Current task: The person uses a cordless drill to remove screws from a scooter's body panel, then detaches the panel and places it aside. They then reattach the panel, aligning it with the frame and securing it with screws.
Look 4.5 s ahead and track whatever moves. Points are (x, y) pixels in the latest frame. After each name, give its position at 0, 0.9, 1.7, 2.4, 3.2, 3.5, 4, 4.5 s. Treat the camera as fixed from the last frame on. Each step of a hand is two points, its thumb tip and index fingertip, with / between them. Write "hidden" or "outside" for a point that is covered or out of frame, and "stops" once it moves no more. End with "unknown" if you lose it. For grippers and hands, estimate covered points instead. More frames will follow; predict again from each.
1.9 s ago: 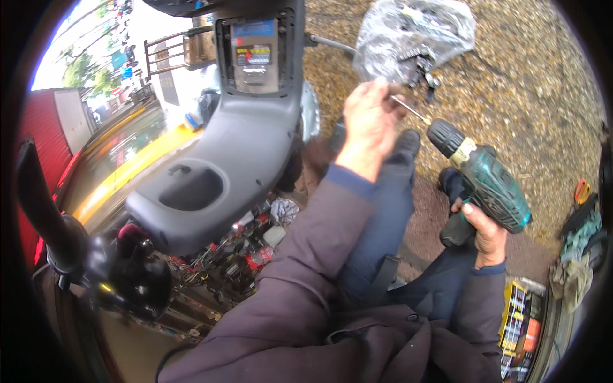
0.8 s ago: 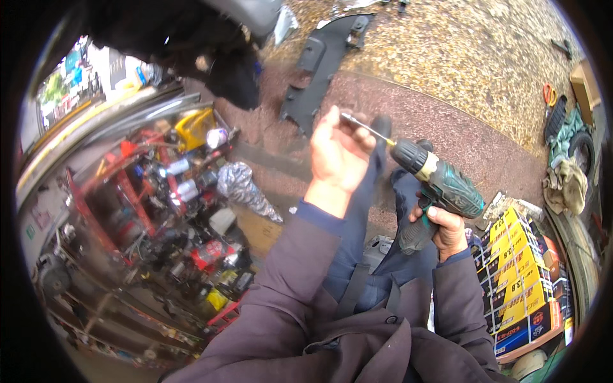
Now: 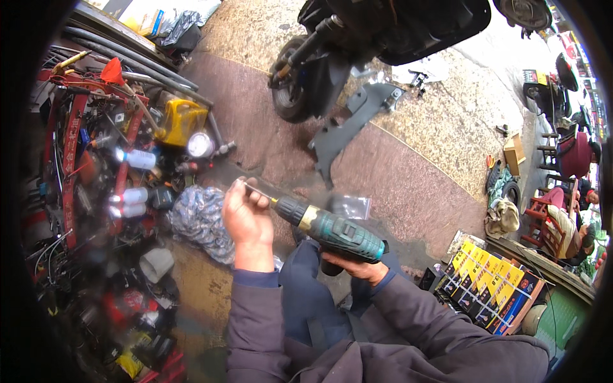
green cordless drill: (337, 233) (272, 39) (276, 25) (266, 19) (266, 17) (266, 18) (275, 31) (247, 39)
small metal screw: (242, 183) (291, 16) hidden hidden hidden hidden hidden hidden
left hand: (237, 180)/(242, 176) (291, 20)/(292, 19) (309, 5)/outside (310, 7)/outside (308, 3)/(316, 2) (300, 6)/(305, 2) (276, 39)/(279, 31) (279, 45)/(282, 40)
right hand: (326, 260)/(323, 245) (266, 101)/(266, 97) (287, 46)/(272, 41) (290, 44)/(276, 39) (292, 43)/(280, 38) (292, 36)/(278, 33) (275, 33)/(274, 30) (250, 51)/(259, 43)

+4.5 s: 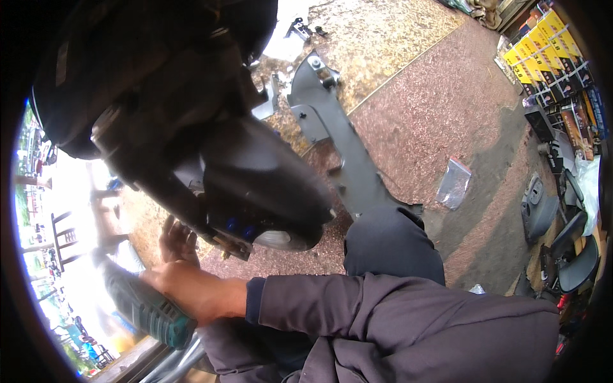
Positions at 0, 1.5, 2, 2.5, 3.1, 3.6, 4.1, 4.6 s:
green cordless drill: (142, 304) (439, 137) (431, 174) (436, 161) stops
long grey plastic body panel: (340, 139) (340, 139) (340, 139) (340, 139) (341, 136) (372, 121) (417, 112) (394, 79)
scooter front wheel with fork and black fender: (244, 182) (256, 191) (257, 186) (257, 186) (238, 184) (240, 185) stops
left hand: (173, 232)/(169, 219) (191, 237)/(193, 221) (164, 204)/(161, 198) (136, 181)/(133, 174) (135, 191)/(133, 183) (129, 200)/(128, 192) (133, 202)/(128, 196) (136, 200)/(134, 194)
right hand: (162, 311)/(150, 288) (444, 136)/(447, 126) (445, 177)/(447, 163) (389, 171)/(392, 160) (378, 185)/(383, 175) (416, 158)/(419, 155) (443, 149)/(446, 148) (362, 101)/(361, 93)

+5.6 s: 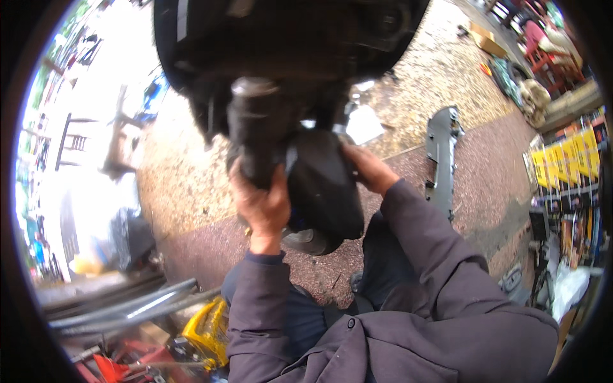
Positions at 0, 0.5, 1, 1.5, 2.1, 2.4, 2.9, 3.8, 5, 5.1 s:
scooter front wheel with fork and black fender: (305, 187) (310, 184) (315, 182) (309, 179) (300, 178) (303, 177) (275, 199) (259, 194) (213, 189) (213, 189)
left hand: (275, 167)/(246, 157) (275, 161)/(245, 148) (274, 159)/(245, 146) (279, 166)/(244, 151) (296, 175)/(253, 157) (284, 169)/(246, 153) (201, 133)/(207, 123) (273, 268)/(226, 249) (194, 249)/(189, 239) (192, 249)/(190, 241)
right hand: (345, 143)/(334, 148) (351, 145)/(331, 151) (352, 143)/(331, 149) (354, 133)/(327, 140) (350, 129)/(320, 138) (351, 132)/(320, 141) (299, 210)/(311, 187) (290, 217)/(303, 191) (252, 234)/(259, 212) (254, 233)/(259, 213)

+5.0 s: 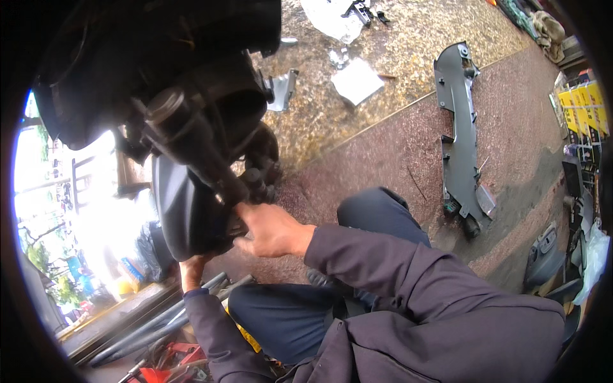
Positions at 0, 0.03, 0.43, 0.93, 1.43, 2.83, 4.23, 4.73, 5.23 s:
scooter front wheel with fork and black fender: (211, 191) (211, 191) (207, 191) (210, 187) (208, 187) (210, 189) (274, 184) (278, 172) (278, 170)
left hand: (208, 251)/(203, 243) (207, 252)/(204, 245) (200, 256)/(200, 249) (204, 253)/(200, 245) (204, 255)/(202, 247) (209, 256)/(202, 247) (300, 253)/(265, 237) (315, 241)/(287, 232) (306, 239)/(297, 225)
right hand: (240, 242)/(245, 215) (241, 241)/(246, 216) (249, 220)/(251, 210) (249, 219)/(251, 210) (251, 204)/(256, 196) (247, 206)/(254, 197) (313, 137)/(307, 137) (338, 126)/(329, 129) (343, 118)/(334, 119)

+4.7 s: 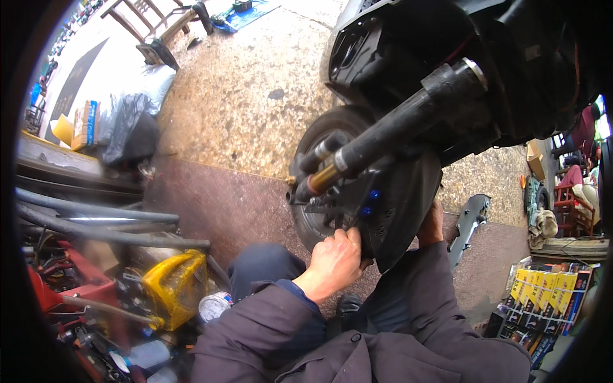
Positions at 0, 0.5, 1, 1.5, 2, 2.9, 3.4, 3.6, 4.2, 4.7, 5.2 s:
left hand: (368, 262)/(348, 240) (357, 256)/(357, 239) (364, 255)/(357, 236) (365, 255)/(356, 235) (366, 254)/(357, 237) (366, 256)/(358, 237) (363, 253)/(356, 230) (365, 251)/(357, 226) (373, 254)/(363, 218) (365, 255)/(345, 228) (358, 251)/(339, 225)
right hand: (423, 193)/(414, 189) (436, 193)/(422, 187) (441, 192)/(420, 183) (436, 193)/(425, 186) (410, 118)/(406, 102) (365, 98)/(362, 84) (381, 99)/(376, 91) (420, 119)/(416, 108) (437, 177)/(435, 171) (427, 188)/(411, 182) (411, 190)/(403, 180)

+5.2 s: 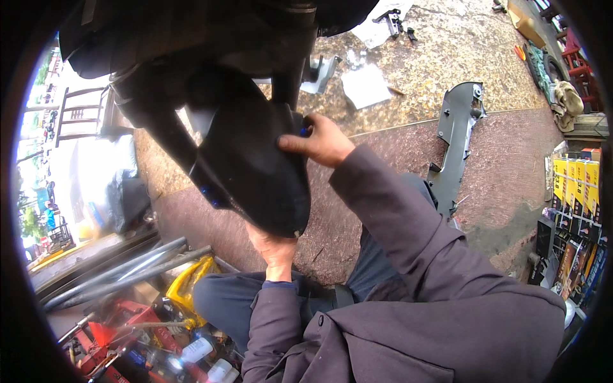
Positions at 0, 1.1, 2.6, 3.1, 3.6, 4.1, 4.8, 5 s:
long grey plastic body panel: (456, 148) (456, 148) (456, 148) (456, 148) (453, 157) (514, 122) (476, 99) (474, 98)
scooter front wheel with fork and black fender: (249, 158) (199, 154) (204, 154) (211, 141) stops
left hand: (287, 218)/(256, 201) (163, 214)/(160, 214) (183, 213)/(170, 208) (180, 231)/(177, 228) (236, 163)/(220, 151) (377, 118)/(357, 99) (390, 137)/(374, 113) (389, 129)/(375, 111)
right hand: (278, 145)/(300, 126) (224, 220)/(219, 170) (270, 155)/(271, 141) (426, 116)/(436, 111) (449, 178)/(447, 177) (521, 124)/(519, 127) (468, 93)/(462, 96) (465, 92)/(460, 94)

